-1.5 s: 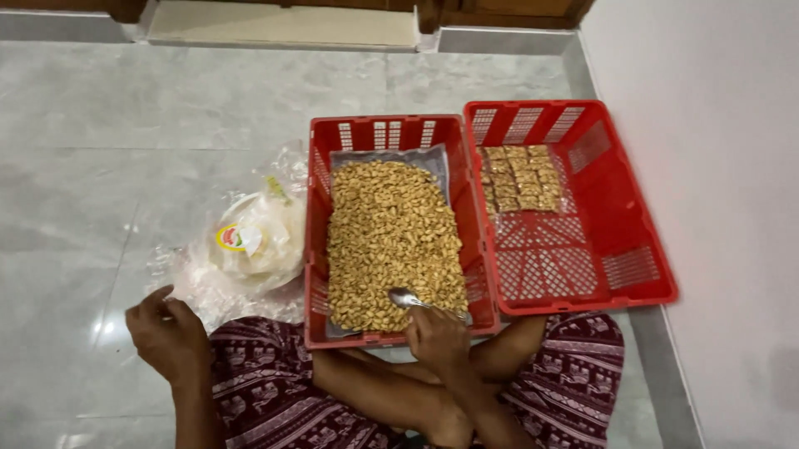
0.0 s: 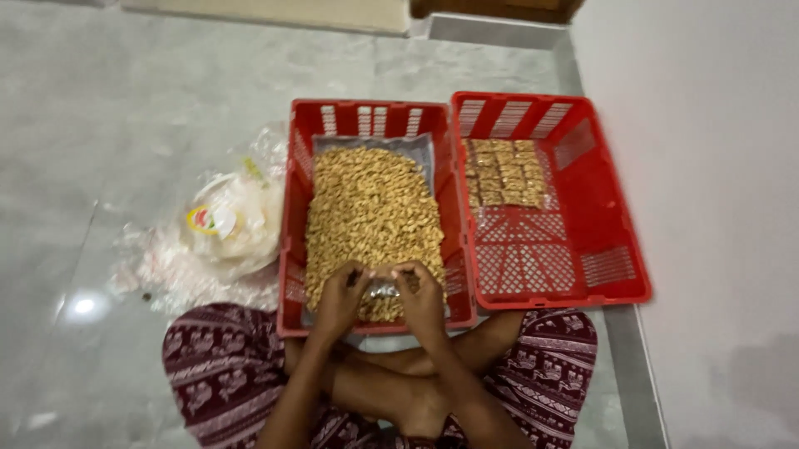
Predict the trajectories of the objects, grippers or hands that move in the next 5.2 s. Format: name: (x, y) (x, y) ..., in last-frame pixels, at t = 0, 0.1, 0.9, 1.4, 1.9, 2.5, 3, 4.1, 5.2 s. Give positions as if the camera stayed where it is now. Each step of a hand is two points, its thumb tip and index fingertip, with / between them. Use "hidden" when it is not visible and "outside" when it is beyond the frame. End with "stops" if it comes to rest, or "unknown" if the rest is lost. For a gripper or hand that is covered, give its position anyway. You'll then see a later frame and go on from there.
metal spoon: (391, 292) (391, 292) (391, 292) (391, 292) (391, 292) hidden hidden hidden (441, 253)
left hand: (373, 275)/(370, 277) (367, 271)/(367, 274) (351, 262)/(360, 264) (368, 272)/(371, 281) (375, 276)/(373, 272) (378, 280)/(378, 278) (381, 287)/(380, 288) (387, 293)/(385, 265) (385, 285)/(377, 257)
right hand: (395, 276)/(393, 271) (393, 276)/(391, 273) (394, 276)/(391, 274) (406, 270)/(403, 271) (393, 276)/(395, 277) (385, 284)/(388, 285) (390, 282)/(394, 281) (393, 275)/(392, 271) (432, 251)/(438, 247)

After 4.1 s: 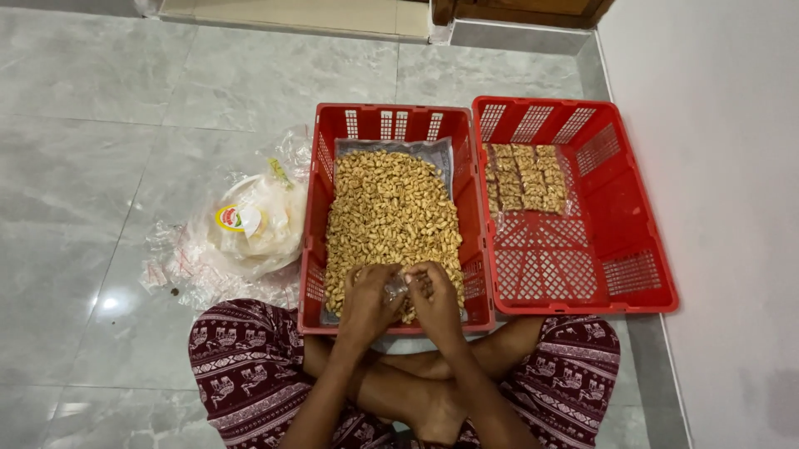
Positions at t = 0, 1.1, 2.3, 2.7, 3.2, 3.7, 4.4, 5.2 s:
metal spoon: hidden (457, 256) (415, 254) (400, 257) (401, 257) (404, 255) (427, 262) (420, 259)
small clear plastic bag: (396, 286) (385, 282) (383, 280) (386, 277) (388, 279) (387, 281) (380, 281) (379, 280)
left hand: (403, 297)/(401, 269) (400, 288)/(393, 260) stops
right hand: (409, 278)/(408, 274) (449, 254)/(455, 251) (411, 266)/(412, 275) (397, 273)/(399, 279) (394, 280)/(400, 282) (401, 280)/(407, 280) (445, 288)/(434, 273) (440, 282)/(430, 269)

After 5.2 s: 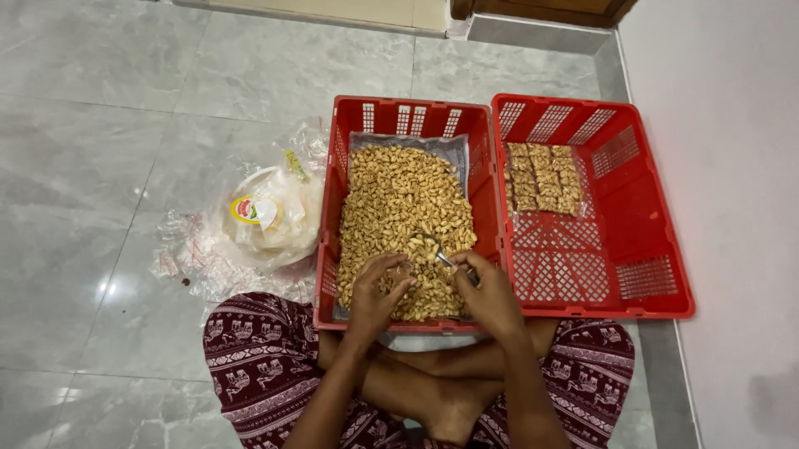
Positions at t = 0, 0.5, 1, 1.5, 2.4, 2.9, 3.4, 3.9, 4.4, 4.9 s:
metal spoon: (441, 257) (430, 258) (432, 283) (438, 274) (444, 247) (430, 290) (442, 257) (433, 251) (427, 256) (419, 262)
right hand: (460, 280)/(449, 267) (448, 275)/(437, 265) (444, 299)/(436, 293) (451, 289)/(442, 283) (449, 259)/(443, 253) (447, 300)/(437, 294) (459, 272)/(449, 264) (450, 266)/(440, 256) (421, 271)/(416, 264) (419, 276)/(414, 265)

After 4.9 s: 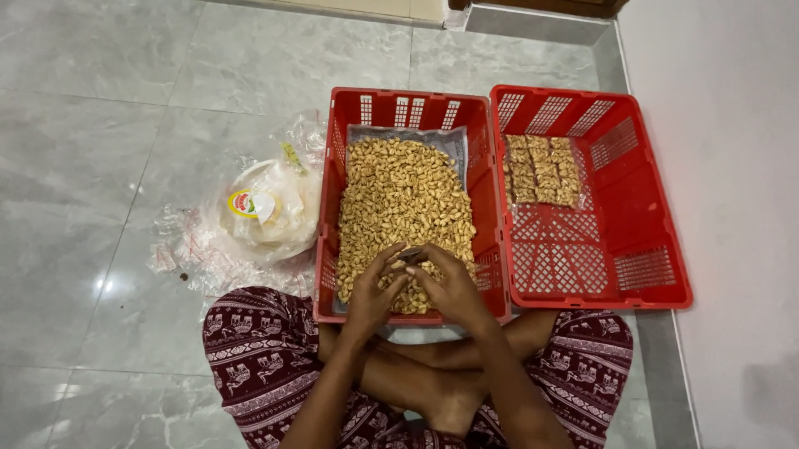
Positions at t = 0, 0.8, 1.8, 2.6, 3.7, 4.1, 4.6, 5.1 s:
metal spoon: (415, 256) (410, 242) (429, 265) (425, 248) (439, 240) (465, 222) (430, 281) (424, 248)
right hand: (415, 270)/(410, 258) (414, 260)/(414, 251) (450, 282)/(436, 270) (454, 267)/(440, 253) (434, 252)/(428, 245) (461, 239)/(456, 233) (447, 286)/(438, 284) (451, 267)/(441, 256)

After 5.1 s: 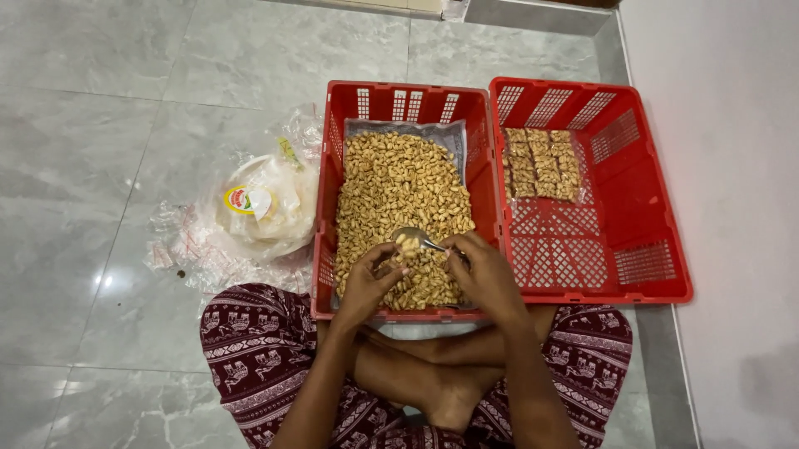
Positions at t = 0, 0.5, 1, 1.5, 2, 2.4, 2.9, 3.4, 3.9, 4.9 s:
metal spoon: (426, 242) (432, 234) (459, 227) (477, 217) (429, 250) (422, 246) stops
left hand: (409, 275)/(403, 250) (410, 272)/(407, 249) (411, 275)/(410, 250) (403, 265)/(402, 236) (397, 260)/(402, 250) stops
right hand: (453, 261)/(443, 250) (458, 254)/(448, 245) (448, 242)/(445, 234) (468, 234)/(467, 227) (443, 265)/(437, 254) (403, 262)/(401, 253) (408, 257)/(408, 264) stops

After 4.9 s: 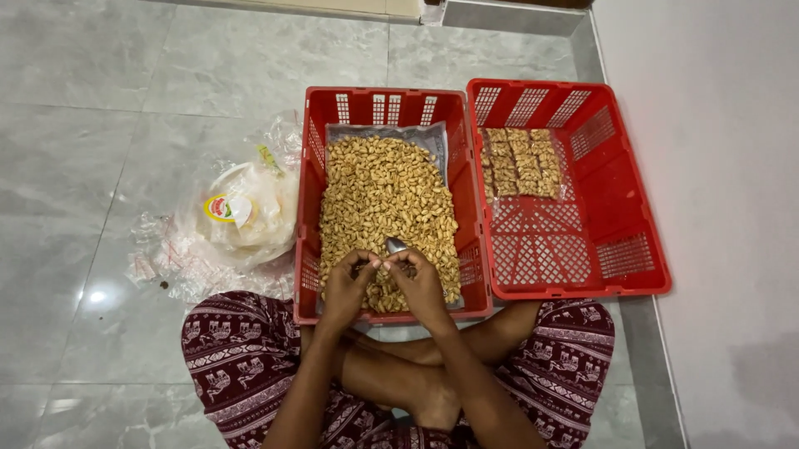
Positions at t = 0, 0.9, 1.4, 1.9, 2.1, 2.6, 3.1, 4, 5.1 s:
left hand: (376, 265)/(377, 265) (368, 260)/(371, 262) (391, 267)/(381, 258) (386, 264)/(383, 279) (385, 263)/(385, 276) (381, 261)/(383, 281) (378, 257)/(382, 278) (383, 261)/(384, 274) (383, 264)/(382, 290)
right hand: (387, 266)/(387, 265) (389, 268)/(385, 256) (389, 266)/(392, 258) (400, 251)/(389, 254) (393, 259)/(390, 261) (387, 262)/(386, 281) (393, 260)/(387, 280) (415, 248)/(399, 248) (397, 263)/(389, 282)

